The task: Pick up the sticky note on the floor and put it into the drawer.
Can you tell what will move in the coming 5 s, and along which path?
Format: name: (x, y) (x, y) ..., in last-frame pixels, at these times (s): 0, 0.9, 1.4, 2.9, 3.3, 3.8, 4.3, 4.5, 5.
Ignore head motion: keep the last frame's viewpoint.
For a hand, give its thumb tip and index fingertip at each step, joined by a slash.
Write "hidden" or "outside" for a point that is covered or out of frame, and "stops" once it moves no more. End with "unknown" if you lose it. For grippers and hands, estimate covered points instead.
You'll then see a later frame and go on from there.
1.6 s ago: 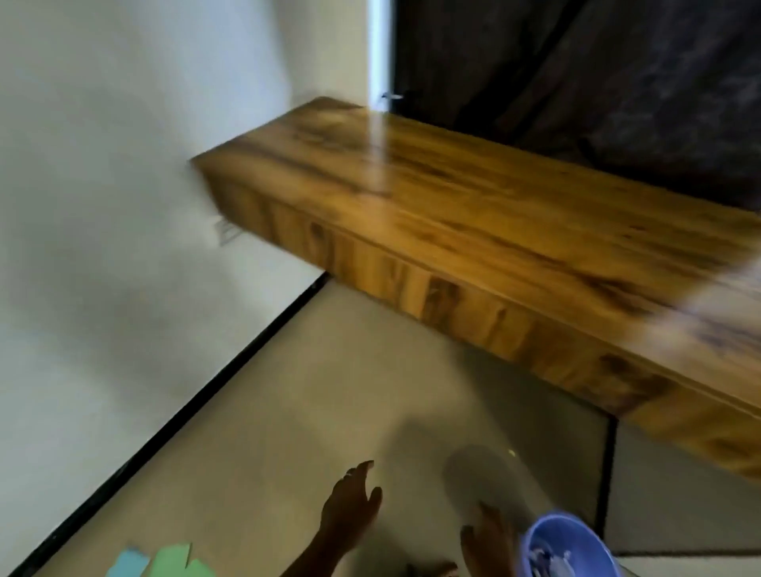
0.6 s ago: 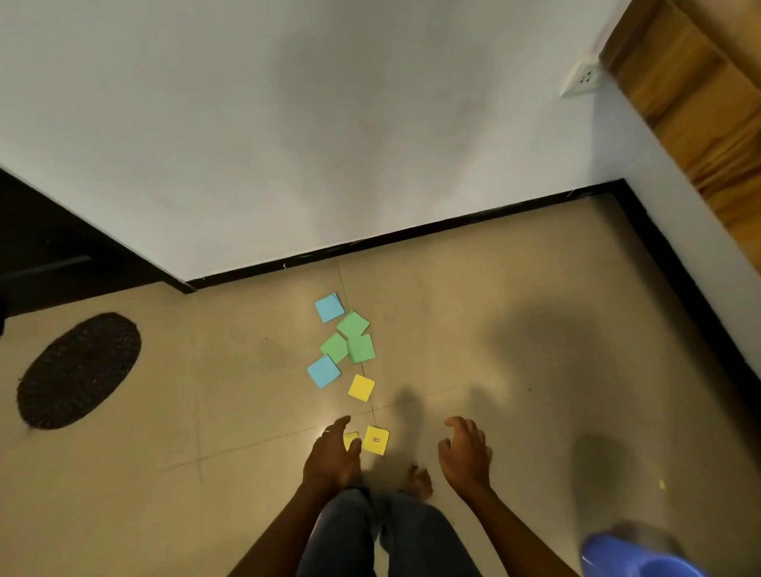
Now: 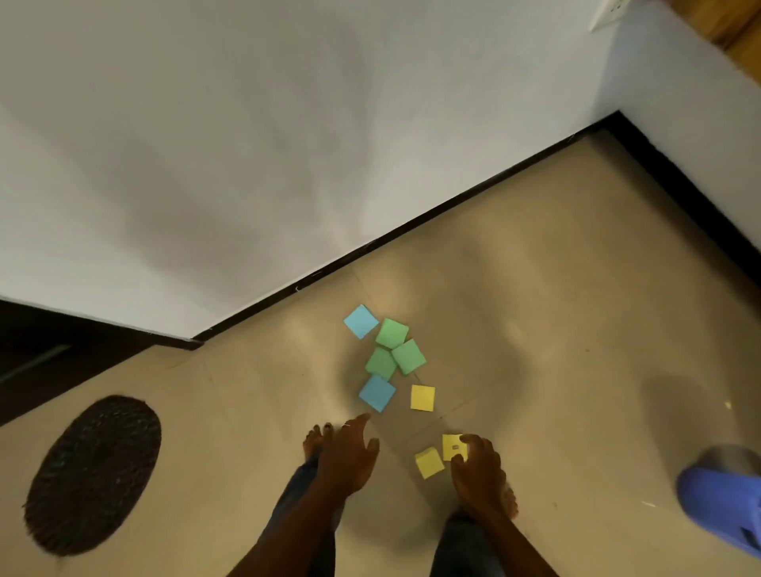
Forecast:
green sticky note pad: (409, 357) (409, 357) (406, 354) (360, 340) (362, 331) hidden hidden hidden hidden
green sticky note pad: (392, 333) (392, 333) (392, 333) (388, 339) (388, 329) (369, 333) (356, 339) (353, 344) (355, 345)
green sticky note pad: (380, 363) (380, 363) (380, 363) (380, 363) (380, 363) (380, 363) (377, 362) (377, 363) (376, 386)
left hand: (376, 433)/(368, 407) (381, 371)/(379, 362) (380, 364)/(379, 349) (364, 332)/(360, 333) (362, 324)/(360, 326) (368, 325)/(367, 330) (354, 336)/(350, 336) stops
right hand: (459, 457)/(460, 439) (410, 391)/(413, 386) (407, 361)/(419, 354) (398, 334)/(404, 327) (391, 332)/(397, 329) (368, 339)/(369, 339) (378, 370)/(393, 355) (381, 365)/(391, 357) (377, 385)/(383, 380)

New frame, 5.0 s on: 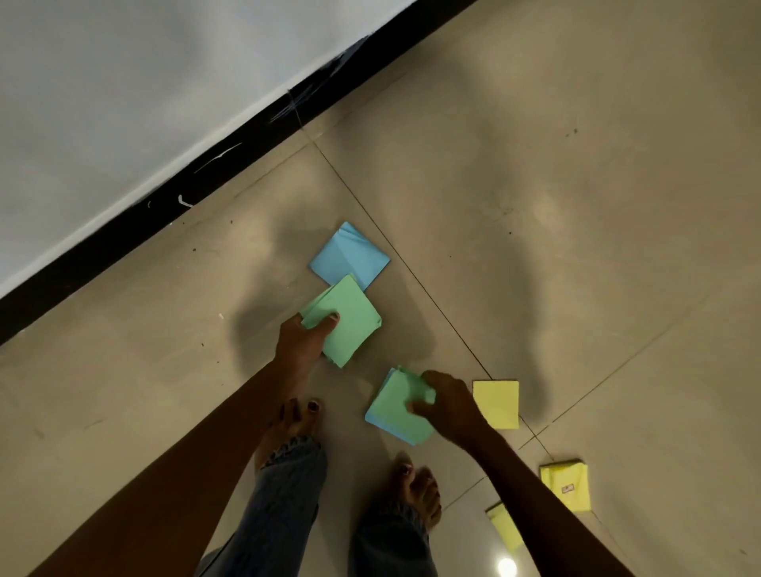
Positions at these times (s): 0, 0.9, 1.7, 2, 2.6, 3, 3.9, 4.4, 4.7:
green sticky note pad: (344, 320) (346, 351) hidden hidden hidden hidden hidden hidden hidden
green sticky note pad: (402, 404) (395, 406) (343, 339) (308, 313) (298, 326) hidden hidden hidden hidden
blue sticky note pad: (383, 422) (387, 385) (325, 304) (287, 282) (270, 279) hidden hidden hidden hidden
blue sticky note pad: (350, 256) (350, 256) (350, 256) (350, 254) (406, 283) hidden hidden hidden hidden
left hand: (340, 315)/(328, 310) (343, 348)/(336, 339) (339, 313)/(329, 313) (303, 289)/(293, 287) (291, 288)/(284, 295) unknown
right hand: (405, 402)/(414, 384) (406, 399)/(414, 387) (364, 314)/(375, 298) (349, 272)/(371, 236) (414, 298)/(435, 276) unknown

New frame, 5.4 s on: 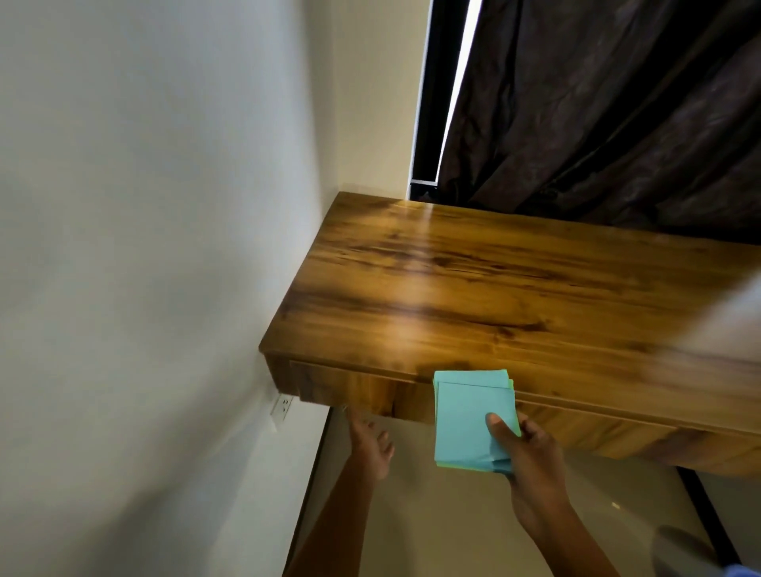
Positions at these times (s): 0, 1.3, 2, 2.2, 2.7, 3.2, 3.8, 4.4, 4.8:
blue sticky note pad: (474, 420) (482, 483) (478, 497) (441, 468) (389, 475) (385, 480) (375, 474) (327, 462) (327, 470)
wooden drawer: (499, 416) (484, 536) (475, 561) stops
left hand: (354, 402)/(374, 416) (308, 514)/(346, 511) (466, 485)/(445, 461) (426, 458)/(412, 442) (382, 466)/(362, 454) (378, 455)/(378, 432) (369, 459)/(355, 442) (347, 481)/(326, 443) (372, 471)/(363, 452)
right hand: (488, 416)/(490, 406) (494, 476)/(498, 465) (490, 487)/(495, 474) (459, 477)/(462, 460) (416, 494)/(414, 480) (412, 467)/(398, 443) (397, 473)/(383, 466) (366, 464)/(352, 449) (413, 487)/(398, 469)

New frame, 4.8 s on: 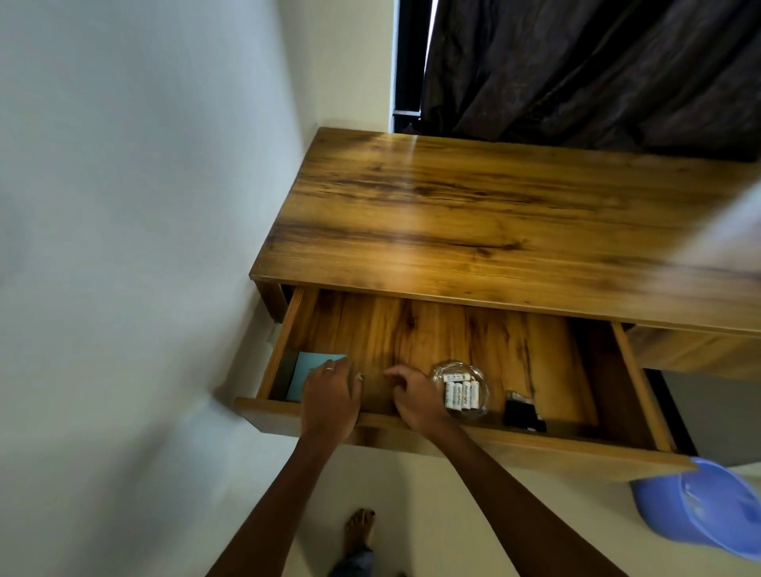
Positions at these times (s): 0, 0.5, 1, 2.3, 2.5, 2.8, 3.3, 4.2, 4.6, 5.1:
left hand: (358, 372)/(350, 359) (404, 528)/(382, 483) outside outside outside outside outside outside outside outside
right hand: (395, 383)/(382, 372) (448, 533)/(446, 492) outside outside outside outside outside outside outside outside

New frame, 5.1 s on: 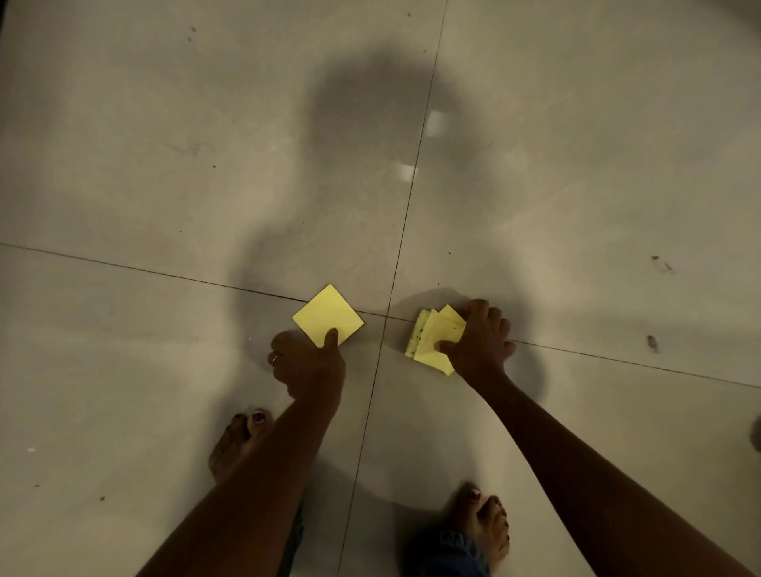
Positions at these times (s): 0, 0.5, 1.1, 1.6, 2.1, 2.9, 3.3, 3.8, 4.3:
yellow sticky note pad: (328, 316) (346, 305) hidden hidden hidden hidden hidden hidden hidden
left hand: (333, 331)/(285, 339) (344, 314)/(326, 313) unknown
right hand: (435, 343)/(468, 309) (437, 346)/(448, 330) unknown

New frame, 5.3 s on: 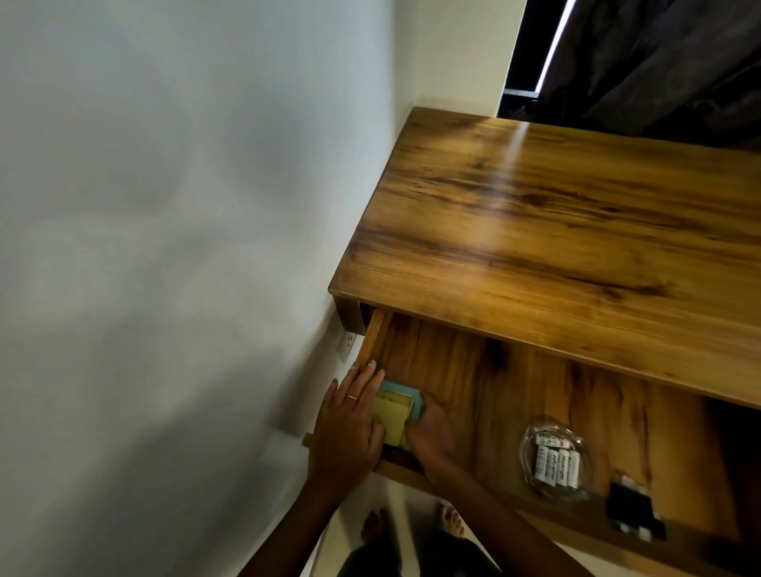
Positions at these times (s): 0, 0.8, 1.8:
wooden drawer: (511, 519) (532, 522) (534, 438)
left hand: (378, 419)/(381, 372) (475, 497)/(487, 458) (506, 414)/(498, 375)
right hand: (407, 416)/(419, 388) (495, 476)/(491, 447) (509, 453)/(536, 392)

